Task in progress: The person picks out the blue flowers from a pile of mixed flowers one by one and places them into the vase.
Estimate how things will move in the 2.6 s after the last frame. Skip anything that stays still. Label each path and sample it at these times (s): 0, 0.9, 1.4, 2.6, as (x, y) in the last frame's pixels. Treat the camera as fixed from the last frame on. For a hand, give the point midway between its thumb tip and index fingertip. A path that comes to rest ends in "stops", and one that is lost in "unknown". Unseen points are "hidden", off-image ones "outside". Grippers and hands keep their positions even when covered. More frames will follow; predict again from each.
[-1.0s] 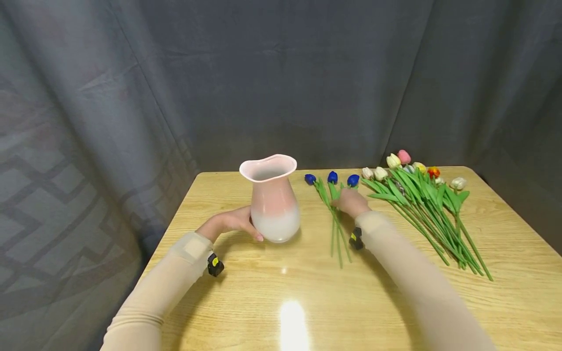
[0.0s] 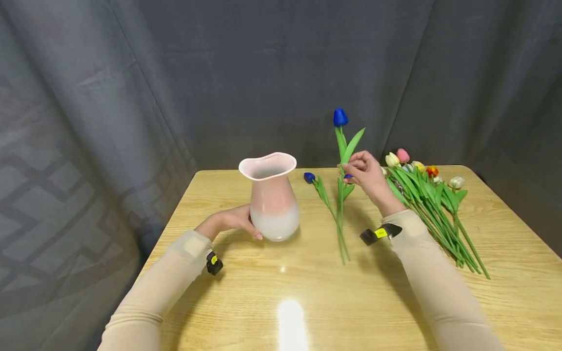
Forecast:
blue tulip: (343, 160) (336, 172) (334, 178) hidden
left hand: (270, 225) (256, 241) (324, 174) unknown
right hand: (350, 163) (341, 174) (340, 182) unknown

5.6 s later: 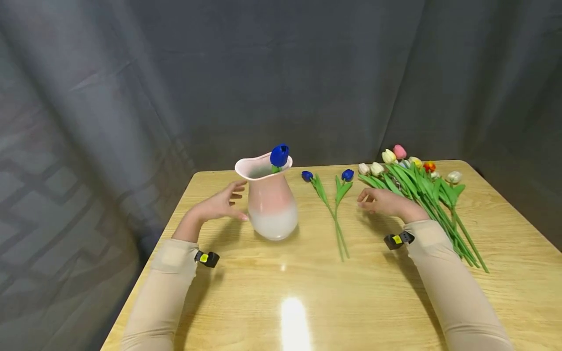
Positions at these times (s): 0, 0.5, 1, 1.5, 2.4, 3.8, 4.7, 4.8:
blue tulip: (339, 196) (339, 196) (339, 196) (339, 194) (354, 160) (337, 169) (328, 175) (328, 177)
left hand: (248, 198) (264, 226) stops
right hand: (364, 204) (362, 207) (349, 206) (342, 206) (356, 170) (340, 183) (331, 191) (329, 192)

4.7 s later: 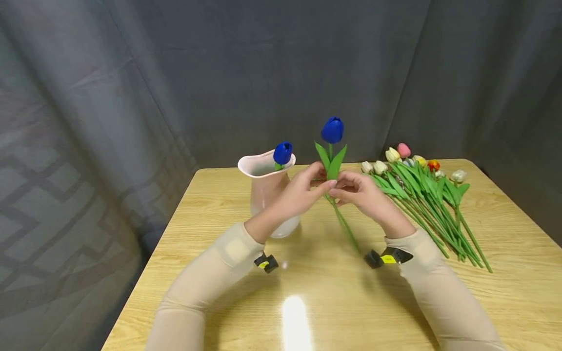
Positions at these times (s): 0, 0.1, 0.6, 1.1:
right hand: (334, 189) (333, 191) (344, 186) (368, 184)

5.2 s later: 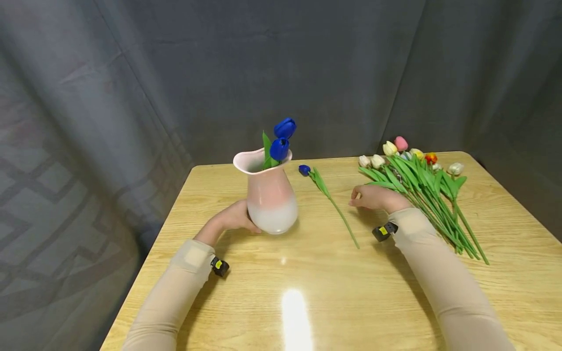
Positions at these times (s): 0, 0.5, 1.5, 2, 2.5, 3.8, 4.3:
blue tulip: (323, 188) (323, 188) (344, 146) (338, 150) (336, 154) (327, 162) (331, 169)
right hand: (356, 203) (337, 197) (349, 163) (344, 171) (341, 175) (347, 180) (367, 189)

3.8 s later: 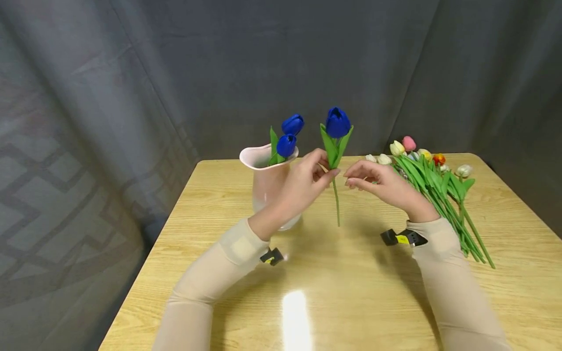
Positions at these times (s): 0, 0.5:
right hand: (354, 179) (373, 189)

